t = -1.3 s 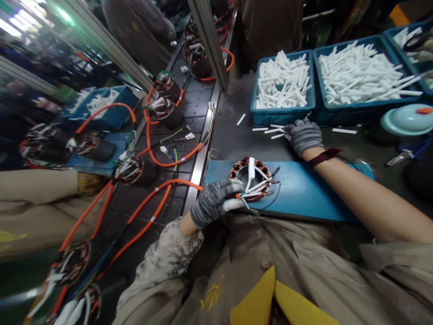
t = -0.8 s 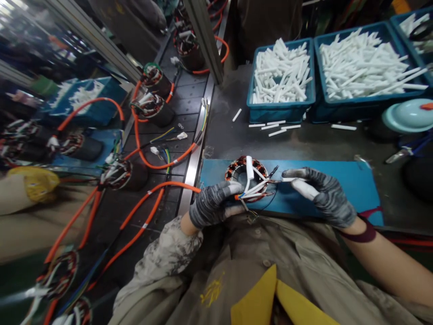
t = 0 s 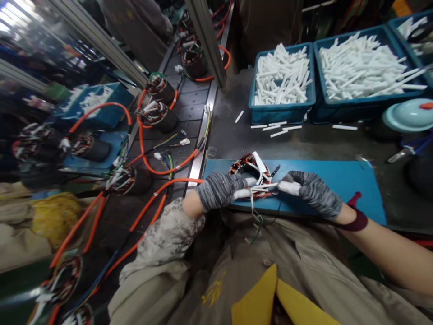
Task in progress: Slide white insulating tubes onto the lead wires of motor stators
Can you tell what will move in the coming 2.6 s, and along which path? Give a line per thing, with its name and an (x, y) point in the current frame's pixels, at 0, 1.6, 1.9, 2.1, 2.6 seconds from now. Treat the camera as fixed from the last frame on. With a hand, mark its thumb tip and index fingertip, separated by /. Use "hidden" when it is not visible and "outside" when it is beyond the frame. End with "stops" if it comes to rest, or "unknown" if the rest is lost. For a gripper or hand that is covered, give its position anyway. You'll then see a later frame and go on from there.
white insulating tube: (269, 186) (282, 178) stops
white insulating tube: hidden (283, 134) (289, 187) (281, 186) (267, 191)
left hand: (247, 193)/(253, 180) (252, 200)/(249, 180) (254, 199)/(249, 180) (253, 199)/(248, 179) (258, 198)/(256, 183)
right hand: (276, 183)/(283, 190) (286, 137)/(283, 134) (288, 191)/(286, 188) (285, 188)/(278, 183) (272, 195)/(267, 199)

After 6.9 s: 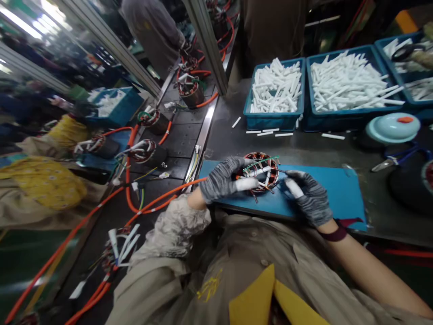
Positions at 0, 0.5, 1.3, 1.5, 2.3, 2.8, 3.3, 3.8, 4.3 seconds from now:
copper-wound stator with orange cable: (258, 174) (257, 174) (263, 180) (262, 181) (257, 182) (261, 182) (255, 177) (243, 173) (244, 173)
white insulating tube: (283, 135) (283, 135) (283, 135) (283, 135) (283, 135) (283, 135) (283, 135) (281, 138) (273, 167)
left hand: (254, 185)/(255, 164) (222, 174)/(221, 172) (263, 173)/(262, 166) (258, 177)/(253, 173) (251, 181)/(253, 177) (273, 183)/(264, 176) (249, 195)/(253, 169) (234, 194)/(238, 184) (235, 190)/(243, 180)
right hand: (286, 179)/(284, 174) (286, 180)/(283, 167) (268, 166)/(265, 164) (264, 176)/(257, 170) (249, 180)/(259, 180) (271, 177)/(272, 174) (273, 175)/(273, 159) (282, 141)/(283, 139) (274, 172)/(272, 167)

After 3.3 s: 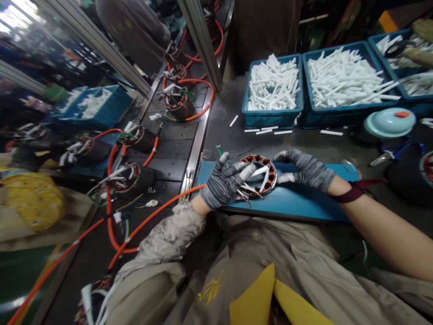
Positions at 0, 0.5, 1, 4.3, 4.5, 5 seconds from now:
copper-wound stator with orange cable: (256, 176) (245, 173) (245, 173) (245, 173) (248, 171) (250, 185)
white insulating tube: (283, 133) (280, 136) (277, 166) (271, 166) (274, 167) (284, 193)
white insulating tube: hidden hidden hidden (264, 189) (268, 190) (273, 210)
left hand: (252, 196)/(255, 169) (237, 195)/(242, 185) (238, 191)/(246, 181) (250, 192)/(247, 172) (252, 192)/(250, 179) (251, 209)/(262, 205)
right hand: (275, 174)/(274, 157) (281, 139)/(282, 136) (278, 170)/(275, 166) (269, 178)/(263, 188) (290, 179)/(285, 183) (291, 189)/(285, 186)

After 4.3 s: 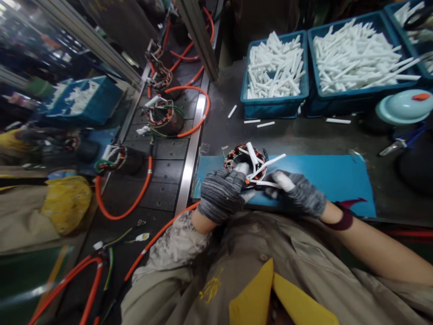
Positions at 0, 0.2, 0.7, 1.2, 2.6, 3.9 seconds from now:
copper-wound stator with orange cable: (246, 168) (249, 166) (251, 179) (249, 167) (235, 168) (155, 195)
white insulating tube: (275, 160) (277, 160) (288, 188) (278, 162) (236, 140) (160, 185)
white insulating tube: (267, 184) (270, 184) (275, 204) (270, 186) (213, 143) (146, 175)
left hand: (252, 187)/(248, 166) (254, 187)/(252, 174) (253, 205)/(264, 200) (257, 191)/(252, 181) (221, 146)/(222, 147) (163, 194)/(150, 192)
right hand: (272, 173)/(265, 183) (294, 173)/(289, 177) (295, 183)/(288, 179) (291, 182)/(287, 179) (243, 134)/(240, 139) (289, 186)/(281, 181)

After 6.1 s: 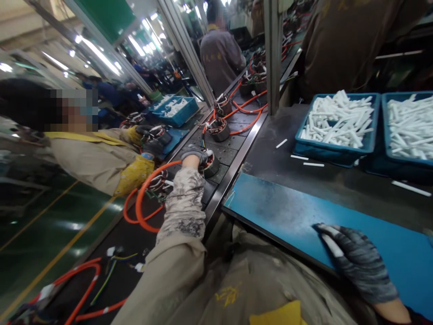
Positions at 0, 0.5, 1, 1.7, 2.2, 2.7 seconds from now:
copper-wound stator with orange cable: (207, 162) hidden hidden (288, 205) stops
right hand: (328, 237)/(318, 226) (327, 235)/(318, 226) (327, 234)/(318, 225) (308, 207)/(296, 191) (284, 199)/(282, 198) (285, 204)/(287, 204)

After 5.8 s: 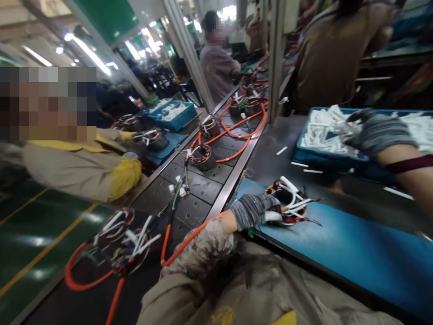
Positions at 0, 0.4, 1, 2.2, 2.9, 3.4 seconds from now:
handful of white insulating tubes: (350, 132) (315, 177) (331, 178) stops
white insulating tube: hidden hidden (382, 208) (314, 200) (318, 203) (304, 202)
right hand: (338, 137)/(353, 124) (314, 185)/(322, 170) (347, 187)/(340, 192) (313, 197)/(304, 191) (316, 207)/(310, 201) (311, 189)/(309, 210)

